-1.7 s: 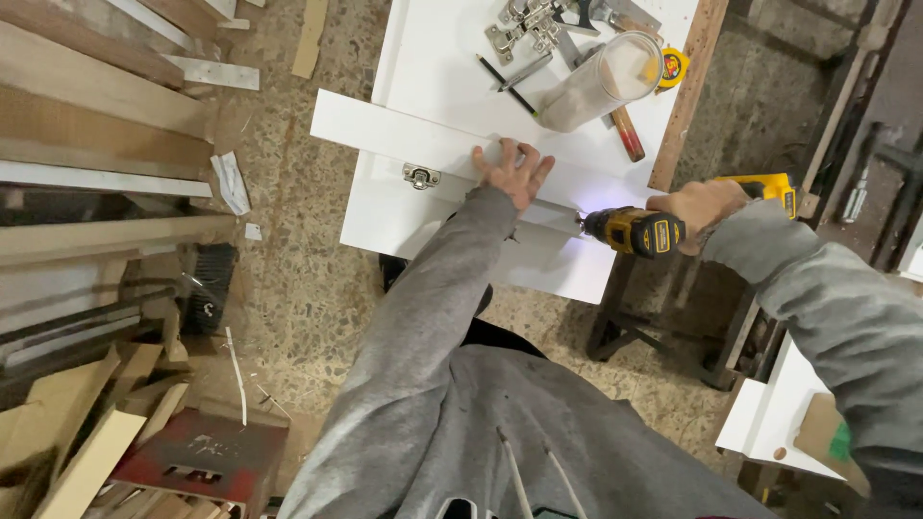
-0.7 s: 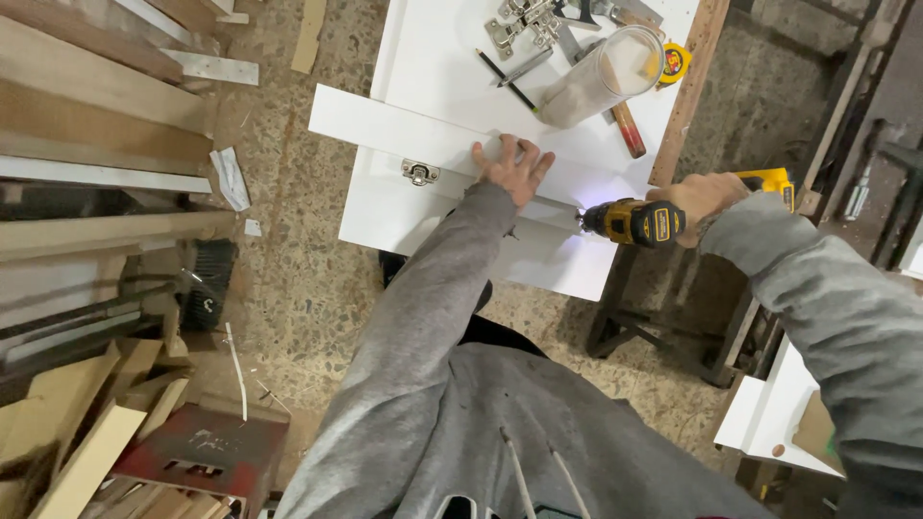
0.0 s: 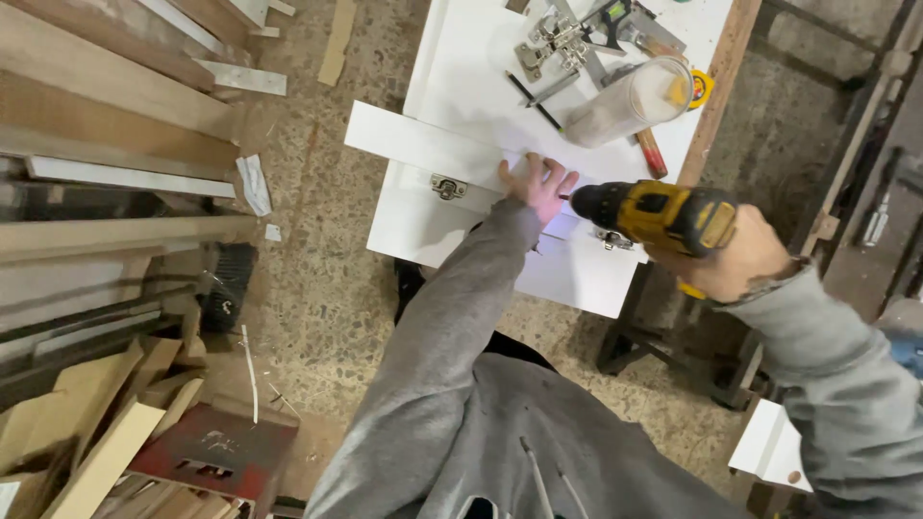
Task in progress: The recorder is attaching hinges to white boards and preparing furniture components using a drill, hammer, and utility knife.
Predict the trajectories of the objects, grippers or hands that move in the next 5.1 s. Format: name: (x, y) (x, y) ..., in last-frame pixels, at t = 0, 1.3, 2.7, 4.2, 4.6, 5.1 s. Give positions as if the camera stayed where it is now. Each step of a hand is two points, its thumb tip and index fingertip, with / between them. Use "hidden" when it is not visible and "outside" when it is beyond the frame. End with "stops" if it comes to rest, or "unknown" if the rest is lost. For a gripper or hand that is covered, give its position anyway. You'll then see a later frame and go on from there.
yellow and black cordless drill: (663, 216) (515, 162) (507, 177) (497, 194) (534, 156) (658, 344)
left hand: (556, 188)/(571, 172) (573, 197)/(574, 193) (580, 202)/(581, 193) (567, 206)/(567, 187) (571, 176)/(578, 150) (555, 207)/(579, 188)
right hand: (655, 255)/(651, 212) (529, 197)/(544, 157) (535, 196)/(538, 173) (516, 214)/(526, 185) (551, 204)/(556, 174) (621, 366)/(630, 342)

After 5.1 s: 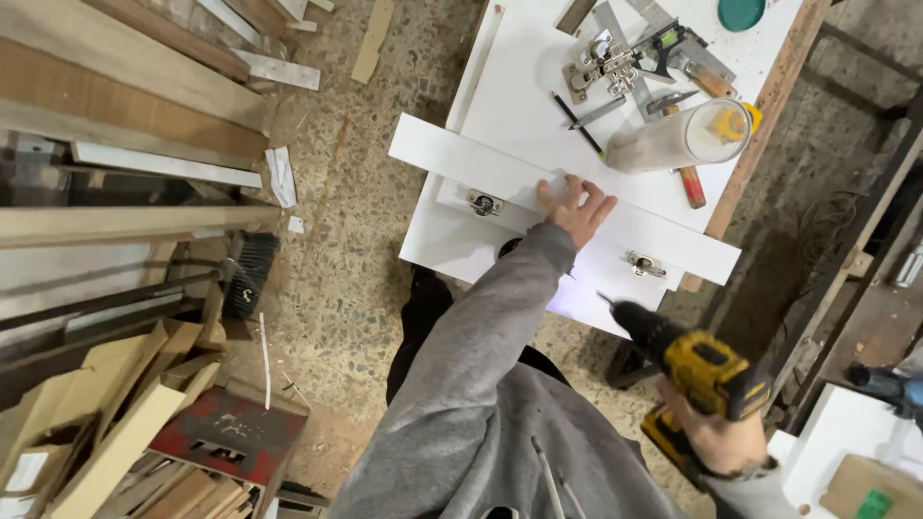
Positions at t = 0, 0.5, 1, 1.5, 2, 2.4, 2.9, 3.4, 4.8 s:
yellow and black cordless drill: (702, 369) (628, 414) (541, 421) (578, 462) (612, 438) (613, 421) (587, 405) (517, 305) (522, 253)
left hand: (588, 214)/(614, 195) (554, 283)/(593, 269) (453, 311)/(464, 286) (560, 270)/(581, 195) (569, 261)/(585, 186) (567, 263)/(586, 189) (511, 284)/(515, 237) (438, 228)/(463, 157) (426, 223)/(436, 173)
right hand: (662, 389)/(672, 365) (592, 426)/(614, 413) (524, 436)/(543, 442) (560, 487)/(577, 498) (596, 458)/(619, 471) (595, 446)/(615, 449) (567, 425)/(587, 429) (491, 314)/(531, 302) (491, 261)/(519, 245)

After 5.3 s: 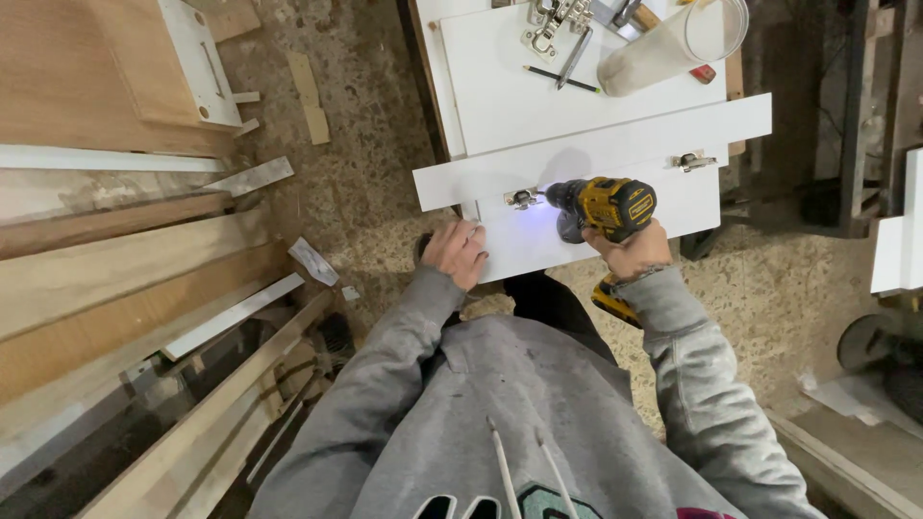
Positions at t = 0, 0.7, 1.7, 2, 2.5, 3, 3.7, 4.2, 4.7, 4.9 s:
yellow and black cordless drill: (607, 205) (588, 208) (591, 189) (604, 186) (781, 263) (813, 260) (739, 192) (617, 128) (607, 136) (614, 127)
left hand: (484, 256)/(482, 229) (480, 242)/(479, 213) (473, 242)/(475, 221) (502, 271)/(503, 249) (637, 204)/(635, 126) (649, 182)/(637, 101) (641, 146)/(640, 96) (608, 109)/(638, 93) (650, 109)/(657, 107) (692, 128)/(696, 105)
right hand: (587, 236)/(598, 217) (581, 240)/(598, 227) (592, 225)/(607, 218) (589, 222)/(605, 207) (741, 286)/(752, 261) (780, 288)/(788, 262) (718, 226)/(721, 191) (629, 167)/(621, 144) (632, 171)/(627, 122) (642, 164)/(639, 142)

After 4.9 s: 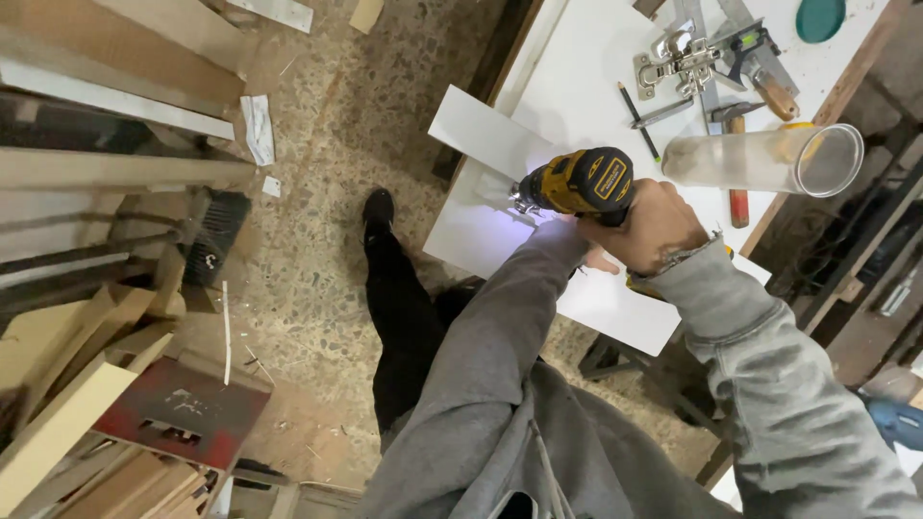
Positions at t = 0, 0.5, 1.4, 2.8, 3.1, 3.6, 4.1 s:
yellow and black cordless drill: (583, 182) (599, 197) (592, 188) (617, 164) (660, 211) (651, 229) (673, 250)
left hand: (639, 242)/(652, 226) (648, 290)/(675, 225) (636, 270)/(667, 199) (629, 272)/(666, 195) (618, 280)/(649, 211) (629, 279)/(658, 201) (634, 271)/(670, 195)
right hand: (587, 230)/(595, 211) (644, 221)/(644, 201) (636, 210)/(627, 188) (650, 210)/(645, 175) (653, 260)/(654, 214) (643, 275)/(647, 249) (650, 286)/(657, 254)

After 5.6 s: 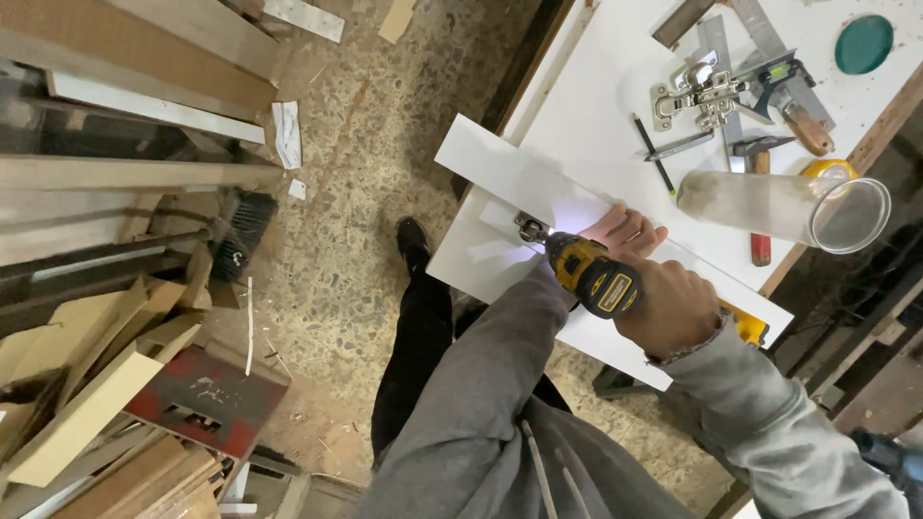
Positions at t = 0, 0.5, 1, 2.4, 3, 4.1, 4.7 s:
yellow and black cordless drill: (593, 274) (602, 262) (598, 258) (660, 484) (743, 430) (740, 378) (727, 366)
left hand: (635, 237)/(661, 220) (629, 227)/(642, 213) (627, 272)/(656, 219) (595, 285)/(637, 209) stops
right hand: (621, 298)/(616, 267) (626, 296)/(617, 265) (611, 281)/(628, 269) (633, 495)/(645, 482) (708, 438)/(717, 421) (710, 391)/(723, 372) (705, 385)/(714, 366)

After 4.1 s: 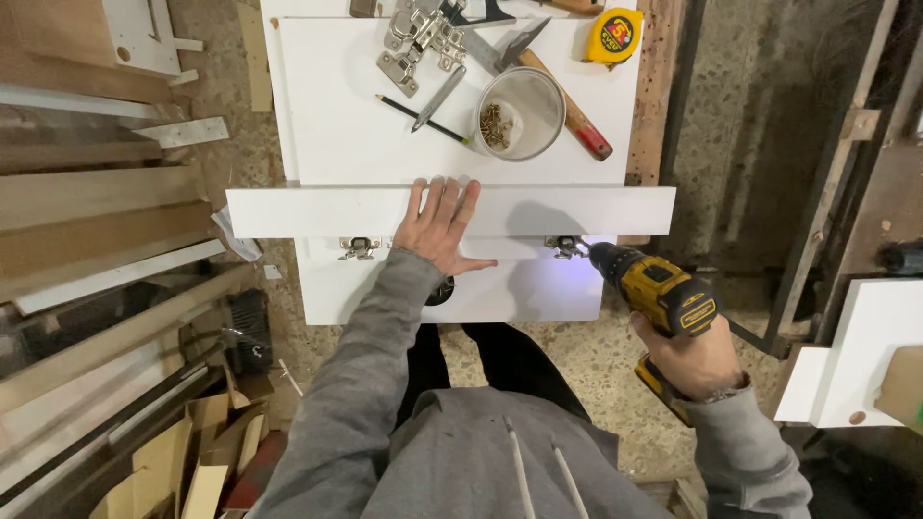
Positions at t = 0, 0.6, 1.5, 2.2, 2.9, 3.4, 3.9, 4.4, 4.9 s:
yellow and black cordless drill: (662, 290) (631, 288) (656, 418) (607, 425) (520, 486) (521, 517) (531, 513) (548, 497) (542, 488)
left hand: (491, 265)/(468, 181) (488, 268)/(467, 184) (484, 271)/(463, 187) (318, 377)/(317, 368) (298, 310)/(283, 284) (301, 249)/(303, 230) (299, 236)/(303, 228) (300, 238)/(302, 227) (287, 239)/(297, 228)
right hand: (635, 318)/(646, 291) (614, 320)/(623, 293) (633, 448)/(647, 416) (599, 462)/(622, 452) (503, 503)/(524, 480) outside/(533, 516) outside outside outside

